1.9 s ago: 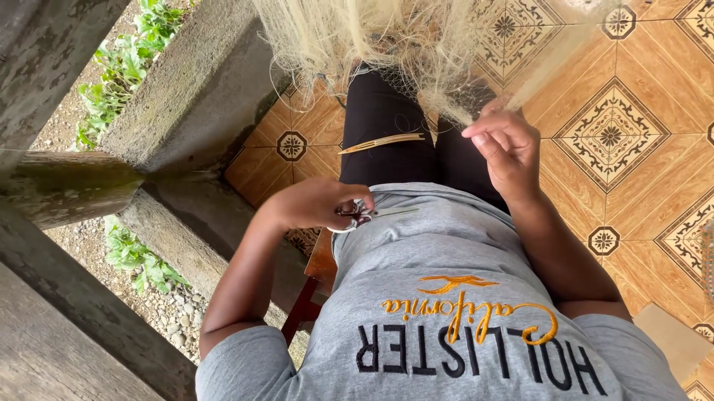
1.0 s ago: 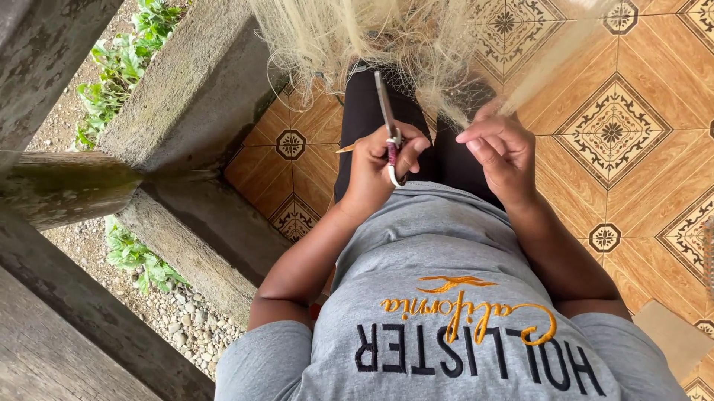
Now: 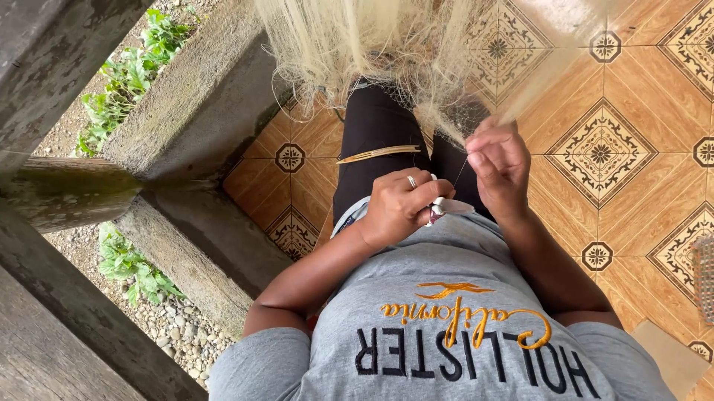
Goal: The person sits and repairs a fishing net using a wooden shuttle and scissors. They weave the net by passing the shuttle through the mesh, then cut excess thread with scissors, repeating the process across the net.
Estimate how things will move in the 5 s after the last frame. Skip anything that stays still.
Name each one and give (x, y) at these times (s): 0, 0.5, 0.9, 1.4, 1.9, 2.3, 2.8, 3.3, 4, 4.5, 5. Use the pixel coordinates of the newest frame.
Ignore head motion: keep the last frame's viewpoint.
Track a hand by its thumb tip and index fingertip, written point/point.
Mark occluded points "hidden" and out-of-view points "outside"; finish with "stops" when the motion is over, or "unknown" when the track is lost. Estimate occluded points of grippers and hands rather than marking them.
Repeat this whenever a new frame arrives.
scissors with white and maroon handles: (444, 206) (458, 203) (438, 169) (442, 165) (419, 145) (422, 139) (414, 143) (422, 144) (394, 132) (408, 152) (411, 159)
pale nylon fishing net: (396, 53) (401, 55) (404, 53) (404, 53) (397, 56) (388, 60) (395, 58) (402, 59) (434, 48) stops
left hand: (443, 217)/(451, 193) (455, 203)/(460, 182) (449, 167)/(449, 153) (447, 157)/(451, 149) (442, 169)/(445, 161) (451, 164)/(451, 154) (444, 172)/(441, 164) (452, 166)/(447, 154) (426, 158)/(421, 155) (439, 174)/(434, 167) (443, 180)/(439, 173)
right hand: (469, 153)/(468, 148) (463, 166)/(460, 163) (466, 172)/(463, 169) (466, 170)/(469, 167) (463, 178)/(461, 174) (449, 177)/(455, 178) (452, 174)/(455, 174) (442, 163)/(450, 165) (462, 165)/(456, 159) (458, 159)/(456, 146) (461, 154)/(452, 147)

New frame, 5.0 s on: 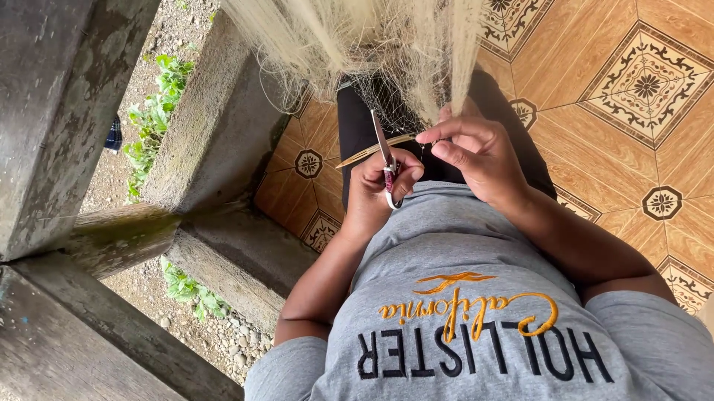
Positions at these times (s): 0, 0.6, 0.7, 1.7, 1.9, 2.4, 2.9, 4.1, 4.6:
pale nylon fishing net: (374, 47) (371, 47) (367, 48) (356, 48) (356, 47) (354, 50) stops
left hand: (424, 172)/(418, 167) (419, 173)/(413, 167) (416, 174)/(410, 168) (423, 176)/(417, 170) (422, 175)/(416, 170) (419, 169)/(413, 163) (419, 162)/(412, 158) (420, 164)/(413, 160) (423, 157)/(414, 155)
right hand: (429, 146)/(422, 139) (424, 151)/(426, 145) (423, 150)/(425, 144) (421, 149)/(417, 145) (419, 151)/(420, 148) (421, 149)/(424, 144) (422, 149)/(426, 141) (419, 147)/(421, 144) (421, 155)/(425, 154)

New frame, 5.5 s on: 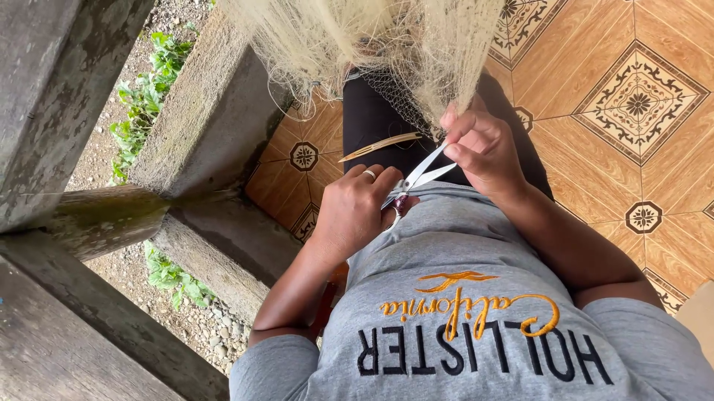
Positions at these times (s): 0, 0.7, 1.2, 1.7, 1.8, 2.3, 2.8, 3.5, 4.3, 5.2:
scissors with white and maroon handles: (411, 184) (414, 176) (412, 174) (406, 178) (392, 191) (386, 204) (412, 195) (393, 206) stops
wooden netting shuttle: (380, 144) (380, 144) (380, 144) (380, 144) (380, 144) (380, 144) (380, 144) (378, 146) (370, 204) (399, 93)
pale nylon fishing net: (379, 45) (382, 45) (381, 47) (382, 49) (385, 56) (386, 69) (370, 68) (365, 62) (376, 60) (366, 58)
left hand: (401, 202)/(396, 186) (393, 192)/(393, 182) (401, 184)/(391, 181) (394, 188)/(385, 185) (379, 207)/(370, 205) (378, 213)/(369, 219) (402, 192)/(398, 182) (382, 153)/(371, 132) (391, 220)/(395, 209) (443, 91)/(441, 80)
right hand: (439, 152)/(449, 149) (442, 160)/(450, 155) (447, 162)/(456, 159) (438, 156)/(446, 153) (445, 142)/(449, 136) (451, 142)/(455, 135) (445, 130)/(453, 131) (450, 124)/(456, 125) (488, 107)/(492, 102) (498, 121)/(494, 114)

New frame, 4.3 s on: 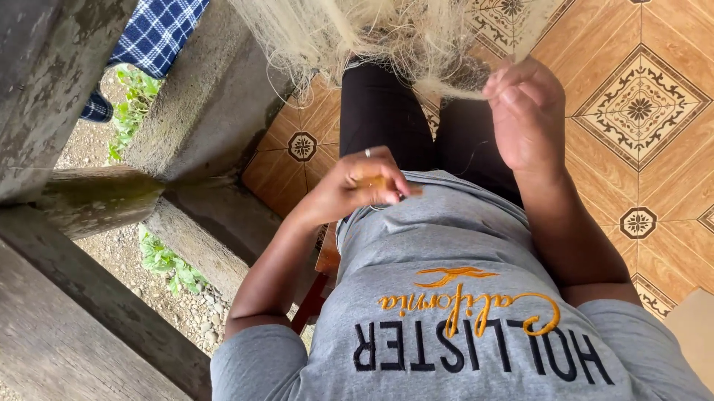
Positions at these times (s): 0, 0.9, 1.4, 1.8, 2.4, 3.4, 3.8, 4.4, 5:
wooden netting shuttle: (382, 184) (416, 73) (369, 85) (336, 93) (313, 105) (354, 99) (366, 97) (383, 106) (378, 109)
pale nylon fishing net: (390, 39) (380, 36) (391, 31) (386, 31) (357, 48) (348, 50) (362, 45) stops
left hand: (397, 206)/(401, 195) (455, 77)/(453, 66) (392, 86)/(395, 80) (345, 86)/(355, 89) (330, 96)/(339, 99) (371, 95)/(377, 96) (379, 95)/(390, 99) (397, 105)/(404, 106) (393, 107)/(402, 110)
right hand: (502, 94)/(506, 89) (513, 108)/(509, 101) (524, 96)/(523, 87) (505, 86)/(516, 81) (502, 92)/(543, 50) (518, 87)/(527, 54) (525, 83)/(543, 37) (466, 107)/(456, 97) (472, 102)/(471, 92)

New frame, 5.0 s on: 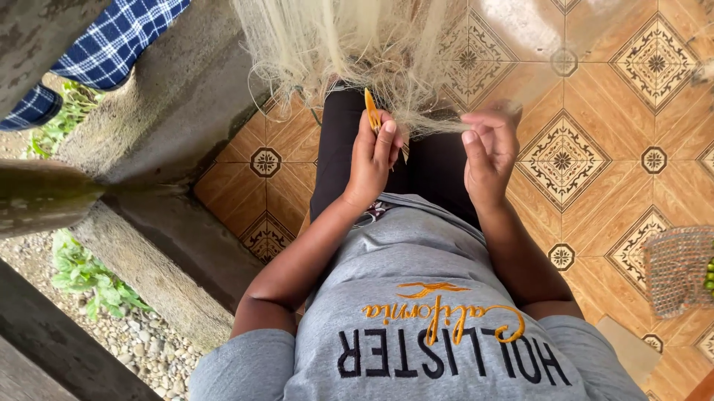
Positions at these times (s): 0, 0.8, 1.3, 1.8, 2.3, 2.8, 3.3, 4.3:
wooden netting shuttle: (375, 120) (368, 121) (367, 121) (368, 121) (386, 121) (377, 105) (378, 108) (375, 115)
pale nylon fishing net: (368, 53) (375, 46) (358, 59) (358, 62) (362, 62) (358, 66) (358, 66) (366, 63)
left hand: (387, 121)/(393, 126) (380, 122)/(387, 126) (379, 121)/(387, 125) (382, 120)/(390, 123) (396, 121)/(399, 114) (396, 109)/(397, 114) (394, 110)/(394, 112) (384, 113)/(392, 118)
right hand: (465, 126)/(463, 117) (467, 126)/(453, 129) (464, 125)/(453, 126) (461, 122)/(454, 121) (460, 125)/(456, 124) (450, 133)/(454, 124) (449, 133)/(450, 124) (460, 134)/(461, 121)

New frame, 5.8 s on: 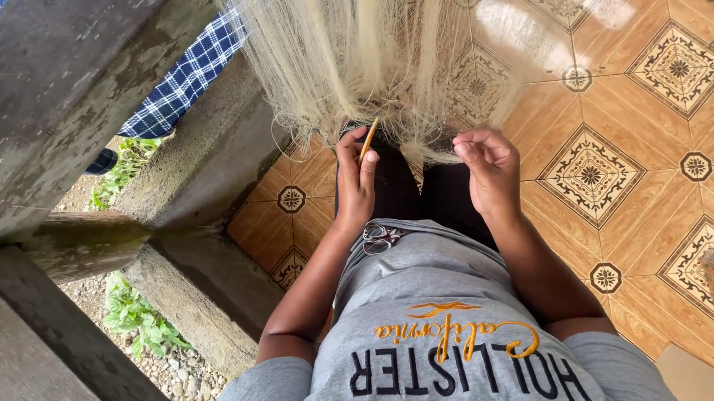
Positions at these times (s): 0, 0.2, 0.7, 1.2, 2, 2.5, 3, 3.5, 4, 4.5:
wooden netting shuttle: (366, 147) (363, 153) (412, 161) (418, 158) (423, 155) (441, 154) (418, 163) (430, 158) (464, 171) (481, 229)
pale nylon fishing net: (374, 72) (373, 73) (370, 73) (374, 74) (373, 78) (376, 78) (385, 76) (384, 81) (368, 86) (361, 94)
left hand: (369, 151)/(361, 130) (361, 161)/(361, 152) (406, 169)/(405, 159) (407, 167)/(409, 156) (415, 163)/(413, 149) (441, 208)/(432, 163) (494, 280)/(479, 254) (453, 158)/(453, 150) (462, 169)/(462, 163) (493, 253)/(497, 261)
right hand: (452, 143)/(453, 139) (459, 142)/(460, 138) (454, 149)/(455, 142) (448, 152)/(449, 140) (442, 161)/(446, 147) (454, 151)/(452, 146) (445, 152)/(445, 151) (431, 164)/(442, 167) (431, 165)/(440, 155) (441, 159)/(445, 140)

